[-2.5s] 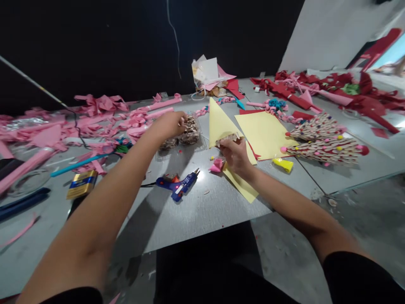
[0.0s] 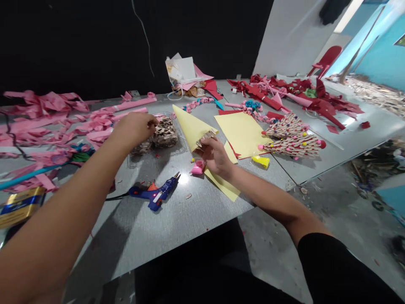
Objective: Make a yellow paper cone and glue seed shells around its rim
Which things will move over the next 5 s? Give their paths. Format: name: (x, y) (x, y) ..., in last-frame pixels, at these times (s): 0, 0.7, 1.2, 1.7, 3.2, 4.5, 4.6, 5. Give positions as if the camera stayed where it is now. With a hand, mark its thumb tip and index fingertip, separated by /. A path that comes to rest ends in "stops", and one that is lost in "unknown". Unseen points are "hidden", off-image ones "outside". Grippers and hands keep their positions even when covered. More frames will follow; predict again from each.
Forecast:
yellow paper cone: (192, 131) (193, 134) (189, 136) (182, 140) (185, 141) (187, 145) (183, 145) (184, 142)
left hand: (154, 128)/(157, 124) (147, 122)/(150, 123) (154, 171)/(166, 165) unknown
right hand: (200, 140)/(205, 139) (200, 142)/(204, 140) (187, 157)/(194, 150) (184, 162)/(189, 144) (180, 170)/(185, 153) (176, 175)/(180, 166) (176, 170)/(183, 161) (183, 157)/(192, 138)

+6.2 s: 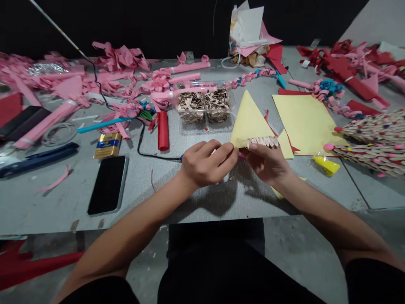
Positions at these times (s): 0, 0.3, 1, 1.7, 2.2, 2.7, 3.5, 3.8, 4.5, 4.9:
yellow paper cone: (251, 125) (256, 117) (245, 128) (237, 140) (233, 141) (232, 142) (231, 142) (231, 143) stops
blue hot glue gun: (190, 151) (190, 151) (206, 162) (199, 167) (201, 172) (202, 172) (204, 170) (203, 170) (205, 172) (205, 175)
left hand: (233, 152)/(238, 154) (195, 123)/(202, 120) (186, 159)/(199, 158) (203, 165)/(203, 157) (203, 159)/(200, 158) (204, 160)/(201, 161) (204, 160)/(205, 161) (206, 160)/(202, 161) (207, 166)/(203, 162) (205, 164)/(200, 165)
right hand: (245, 144)/(254, 130) (252, 134)/(262, 129) (252, 132)/(258, 130) (248, 144)/(249, 141) (243, 145)/(246, 144) (243, 146)/(246, 144) (246, 143)/(248, 143) (246, 140)/(249, 143) (245, 142)/(245, 142) (245, 140)/(244, 141)

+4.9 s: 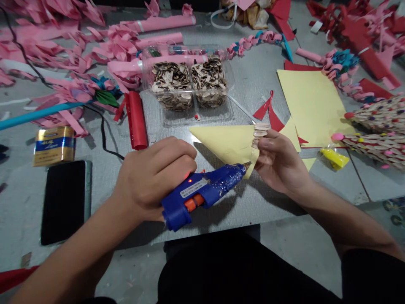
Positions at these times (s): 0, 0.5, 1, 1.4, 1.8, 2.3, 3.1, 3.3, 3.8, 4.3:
yellow paper cone: (232, 145) (232, 144) (232, 143) (232, 142) (250, 126) (264, 104) (271, 101) (273, 97) (273, 92) (251, 104)
blue hot glue gun: (200, 194) (201, 196) (202, 197) (203, 197) (209, 192) (201, 156) (196, 163) stops
left hand: (199, 181)/(192, 178) (198, 182)/(190, 179) (199, 180)/(191, 180) (201, 184)/(191, 180) (196, 176)/(198, 177) (177, 156)/(196, 146) (191, 80)/(202, 77) (202, 74)/(210, 73) (204, 66)/(207, 67) (255, 174)/(221, 170)
right hand: (254, 140)/(252, 139) (258, 136)/(253, 136) (261, 133)/(261, 134) (262, 130)/(257, 134) (283, 109)/(277, 111) (300, 113)/(298, 100) (299, 108)/(300, 105) (303, 103)/(301, 102) (305, 98)/(298, 98) (267, 129)/(280, 109)

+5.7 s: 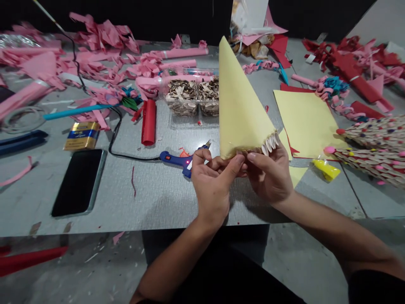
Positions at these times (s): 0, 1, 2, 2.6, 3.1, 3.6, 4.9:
yellow paper cone: (243, 114) (254, 110) (261, 115) (260, 113) (260, 113) (260, 115) (247, 161)
left hand: (246, 154)/(210, 158) (196, 100)/(185, 106) (217, 88)/(222, 90) (217, 94)/(222, 95) (213, 90)/(216, 93) (214, 80)/(220, 84) (241, 225)/(247, 222)
right hand: (243, 152)/(262, 126) (270, 122)/(281, 115) (272, 116)/(285, 115) (270, 117)/(282, 114) (271, 117)/(283, 113) (271, 117)/(282, 114) (263, 174)/(268, 158)

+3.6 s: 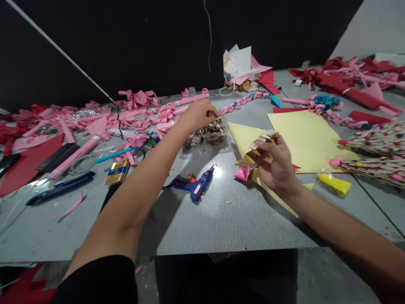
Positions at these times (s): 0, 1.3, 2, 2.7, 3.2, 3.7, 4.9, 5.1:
yellow paper cone: (248, 141) (243, 182) (233, 198) (233, 201) (239, 201) (247, 197) (238, 185) (240, 186)
left hand: (212, 117)/(217, 119) (235, 243)/(241, 241) (218, 223)/(197, 227) (220, 223)/(197, 228) (224, 220)/(197, 225) (224, 220)/(197, 224) (217, 226)/(196, 232) (223, 237)/(203, 232)
right hand: (256, 143)/(267, 138) (257, 193)/(261, 178) (237, 219)/(248, 193) (231, 224)/(242, 200) (235, 226)/(248, 204) (238, 231)/(244, 218) (233, 225)/(231, 211) (235, 227)/(233, 206)

